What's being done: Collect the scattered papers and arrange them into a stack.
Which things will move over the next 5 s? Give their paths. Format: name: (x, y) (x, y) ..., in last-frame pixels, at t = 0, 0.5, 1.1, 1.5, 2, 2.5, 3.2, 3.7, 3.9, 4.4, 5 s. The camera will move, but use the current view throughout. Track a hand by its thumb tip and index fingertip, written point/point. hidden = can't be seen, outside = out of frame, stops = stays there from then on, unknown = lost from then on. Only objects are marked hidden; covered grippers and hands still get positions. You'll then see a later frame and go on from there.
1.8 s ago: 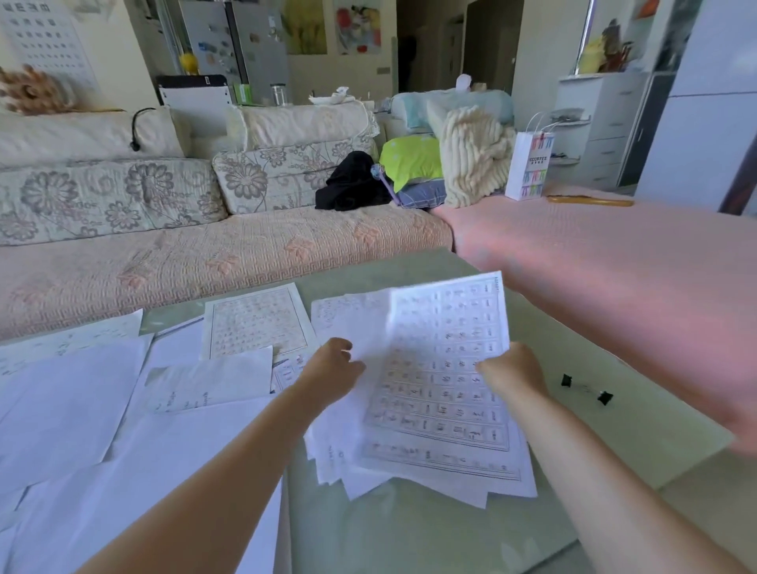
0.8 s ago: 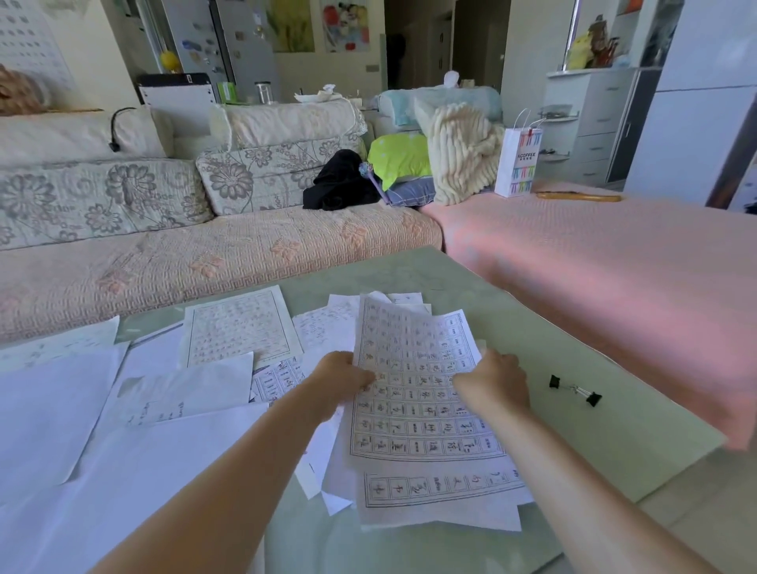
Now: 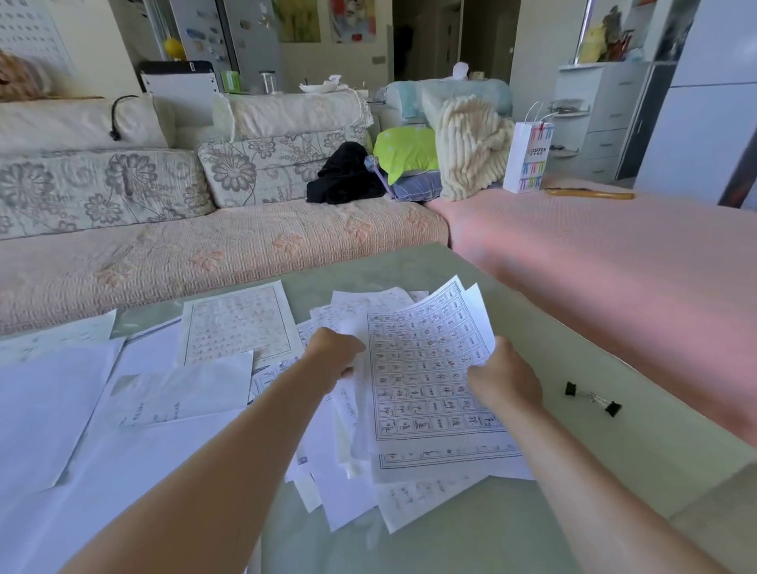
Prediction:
grid-printed character worksheets: (432, 379) (409, 362) (369, 280) (372, 331) (354, 325) (202, 472) (184, 537) (142, 498) stops
sheaf of densely handwritten pages: (426, 495) (426, 495) (426, 495) (426, 495) (426, 495) (426, 495) (426, 495) (426, 495) (394, 432) (428, 413) (425, 396)
blank white sheet: (343, 491) (343, 491) (343, 491) (343, 491) (343, 491) (343, 491) (343, 491) (343, 491) (343, 491) (451, 531) (462, 530)
left hand: (359, 348)/(349, 349) (362, 355)/(356, 345) (299, 287)/(293, 276) (313, 332)/(293, 309) (264, 337)/(242, 343) (79, 477)/(63, 474) (60, 550)/(36, 519) (294, 420)/(291, 385) (351, 414)/(317, 378) (363, 402)/(361, 392) (391, 366)/(379, 365)
right hand: (482, 370)/(489, 350) (467, 357)/(467, 348) (426, 295)/(432, 252) (426, 339)/(423, 299) (423, 328)/(412, 286) (211, 477)/(256, 430) (225, 514)/(231, 512) (401, 410)/(401, 384) (409, 408)/(420, 359) (434, 381)/(458, 366) (421, 384)/(457, 358)

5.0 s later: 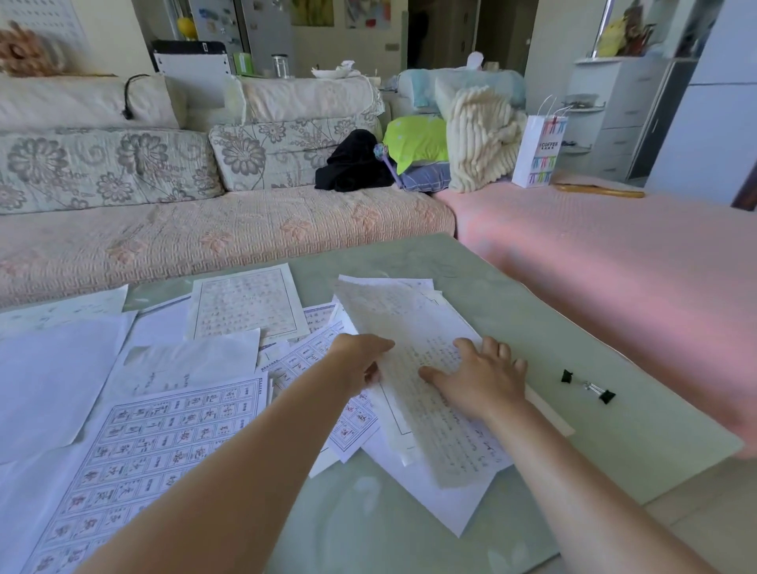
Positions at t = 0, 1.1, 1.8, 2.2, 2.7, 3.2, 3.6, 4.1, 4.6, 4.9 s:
sheaf of densely handwritten pages: (426, 373) (459, 381) (413, 367) (425, 378) (432, 379) (441, 372) (409, 378) (350, 362) (348, 371) (361, 389)
blank white sheet: (447, 495) (447, 495) (447, 495) (447, 495) (447, 495) (447, 495) (447, 495) (447, 495) (472, 439) (456, 346)
left hand: (394, 347)/(382, 346) (398, 333)/(386, 335) (354, 331)/(368, 306) (342, 349)/(310, 325) (368, 357)/(304, 320) (362, 345)/(346, 349) (336, 344)/(340, 356) (317, 346)/(314, 334) (302, 355)/(302, 346) (311, 370)/(320, 366)
right hand: (422, 365)/(458, 343) (493, 355)/(513, 338) (454, 349)/(460, 336) (478, 344)/(483, 324) (491, 352)/(493, 333) (498, 345)/(500, 324) (468, 349)/(469, 350) (456, 353)/(435, 332) (470, 354)/(474, 350) (479, 354)/(477, 358)

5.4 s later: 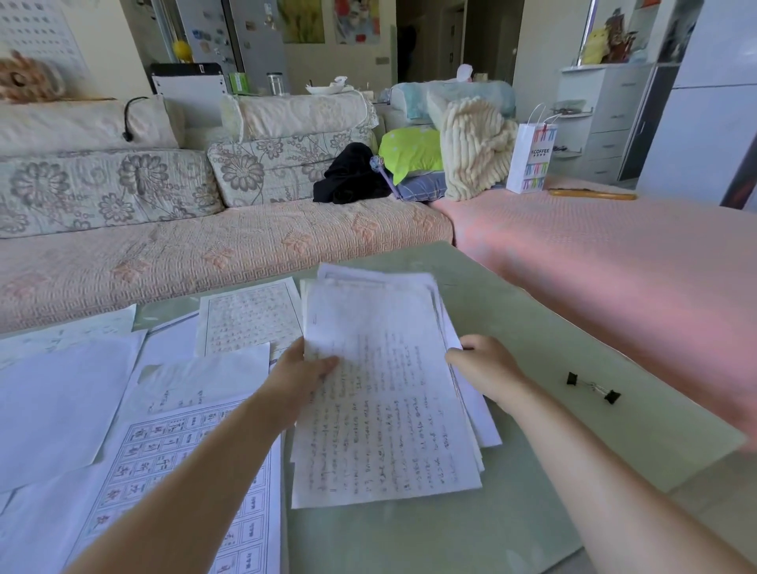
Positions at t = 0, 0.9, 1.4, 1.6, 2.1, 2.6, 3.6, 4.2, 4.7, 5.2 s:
sheaf of densely handwritten pages: (381, 391) (380, 335) (383, 316) (387, 312) (381, 314) (314, 372) (211, 532) (217, 524) (194, 448) (167, 394)
left hand: (339, 356)/(334, 345) (321, 284)/(303, 307) (328, 300)/(304, 269) (344, 299)/(301, 259) (330, 334)/(313, 309) (230, 377)/(235, 376) (95, 513)/(75, 528) (118, 510)/(106, 492) (65, 469)/(41, 428) outside
right hand: (455, 359)/(470, 360) (442, 287)/(440, 279) (446, 308)/(444, 282) (443, 313)/(449, 277) (437, 329)/(436, 306) (370, 352)/(364, 327) (249, 477)/(254, 463) (257, 478)/(255, 470) (210, 443)/(237, 404) (192, 382)/(223, 344)

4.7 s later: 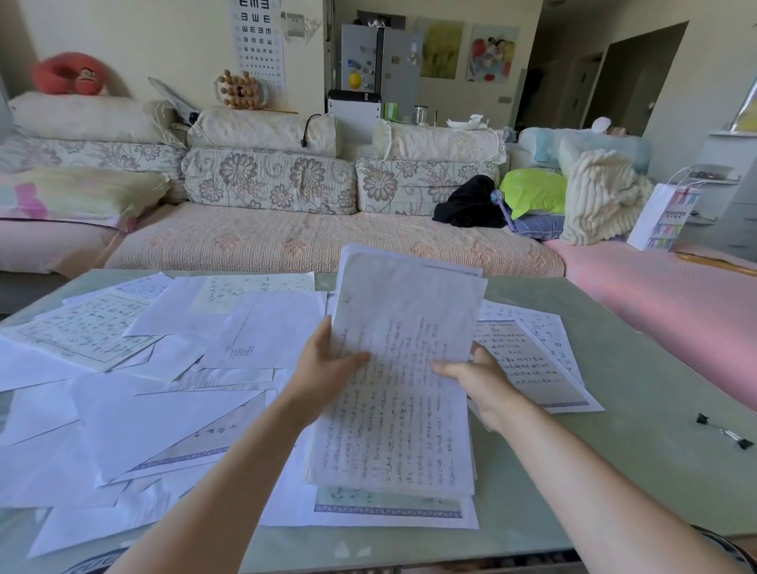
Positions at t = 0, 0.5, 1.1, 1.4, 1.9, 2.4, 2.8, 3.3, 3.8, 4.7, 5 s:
sheaf of densely handwritten pages: (400, 373) (409, 329) (408, 316) (405, 317) (469, 351) (579, 405) (583, 411) (605, 401) stops
thin sheet with sparse handwriting: (384, 335) (384, 335) (384, 335) (384, 335) (384, 335) (384, 335) (384, 335) (384, 335) (384, 335) (416, 305) (426, 316)
cream sheet with thin border: (402, 299) (402, 299) (402, 299) (402, 299) (402, 299) (402, 299) (402, 299) (402, 299) (420, 304) (451, 292) (451, 292)
left hand: (369, 351)/(358, 325) (377, 295)/(349, 277) (364, 204)/(361, 216) (373, 324)/(362, 296) (440, 335)/(432, 326) (564, 370)/(559, 371) (558, 371)/(535, 353) (460, 343)/(446, 322) (439, 336)/(428, 316) (412, 293)/(404, 272) (377, 324)/(356, 308)
right hand: (429, 368)/(440, 350) (446, 322)/(462, 304) (453, 318)/(450, 289) (453, 334)/(452, 309) (537, 344)/(528, 327) (638, 395)/(656, 392) (594, 388)/(599, 389) (495, 346)/(491, 326) (445, 343)/(452, 317) (437, 316)/(438, 313) (460, 321)/(464, 325)

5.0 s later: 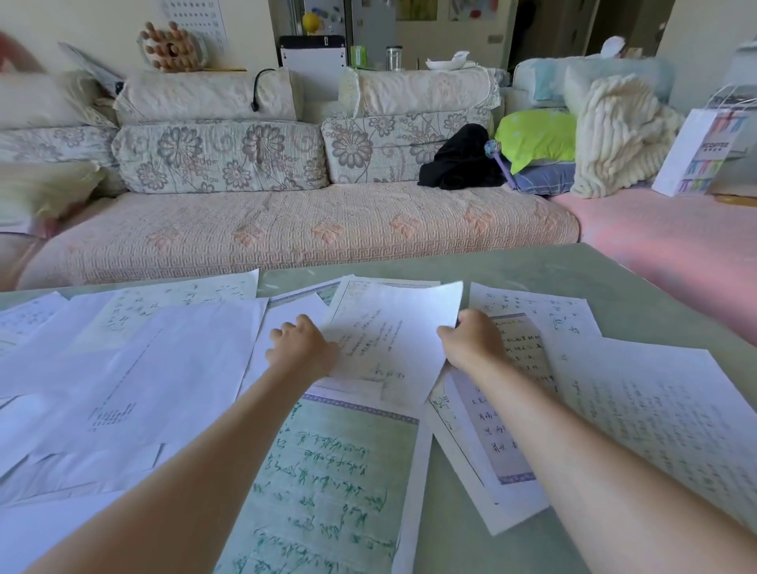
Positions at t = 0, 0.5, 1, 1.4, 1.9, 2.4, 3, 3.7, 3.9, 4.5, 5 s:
thin sheet with sparse handwriting: (390, 337) (386, 343) (337, 292) (365, 301) (366, 318) (307, 507) (312, 487) (391, 472) (383, 472) (364, 490) (292, 445)
cream sheet with thin border: (349, 293) (341, 290) (392, 256) (425, 270) (440, 301) (410, 435) hidden hidden hidden hidden hidden
green sheet with purple border: (325, 491) (325, 491) (325, 491) (325, 491) (325, 491) (325, 491) outside outside outside outside outside
left hand: (329, 344)/(301, 324) (346, 336)/(326, 333) (281, 285)/(287, 279) (309, 317)/(305, 307) (253, 386)/(245, 364) (249, 472)/(225, 457) (268, 468)/(257, 445) (238, 468)/(212, 446) (260, 481)/(226, 450) (291, 426)/(266, 437) (228, 412)/(236, 383)
right hand: (447, 331)/(453, 338) (423, 338)/(436, 323) (396, 328)/(426, 292) (432, 333)/(428, 329) (433, 359)/(420, 348) (393, 538)/(418, 499) (396, 477)/(445, 425) (449, 457)/(471, 419) (442, 457)/(459, 418) (428, 460)/(432, 433) (377, 436)/(377, 405)

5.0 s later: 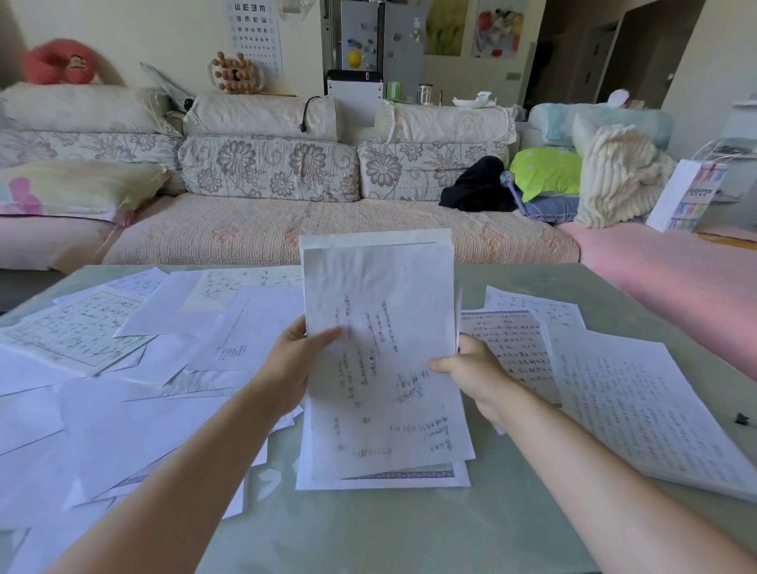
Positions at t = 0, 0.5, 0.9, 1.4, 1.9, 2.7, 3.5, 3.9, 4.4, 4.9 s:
thin sheet with sparse handwriting: (384, 355) (385, 323) (398, 324) (401, 315) (527, 355) (643, 407) (644, 400) stops
purple-bordered handwritten sheets: (509, 352) (509, 352) (509, 352) (509, 352) (509, 352) (509, 352) (503, 340) (498, 338) (440, 374) (387, 382)
white sheet with blue characters: (535, 309) (535, 309) (535, 309) (535, 309) (535, 309) (535, 309) (535, 309) (535, 309) (535, 309) (494, 337)
left hand: (341, 337)/(343, 322) (346, 306)/(332, 285) (362, 310)/(342, 285) (356, 329)/(347, 309) (457, 333)/(466, 329) (577, 365)/(556, 342) (470, 353)/(462, 332) (482, 327)/(475, 345) (402, 354)/(386, 346) (418, 378)/(408, 345)
right hand: (428, 365)/(429, 346) (443, 323)/(451, 295) (442, 332)/(446, 302) (444, 342)/(446, 315) (581, 357)/(573, 331) (699, 412)/(708, 402) (512, 376)/(518, 370) (516, 371)/(514, 378) (483, 372)/(493, 352) (453, 373)/(485, 344)

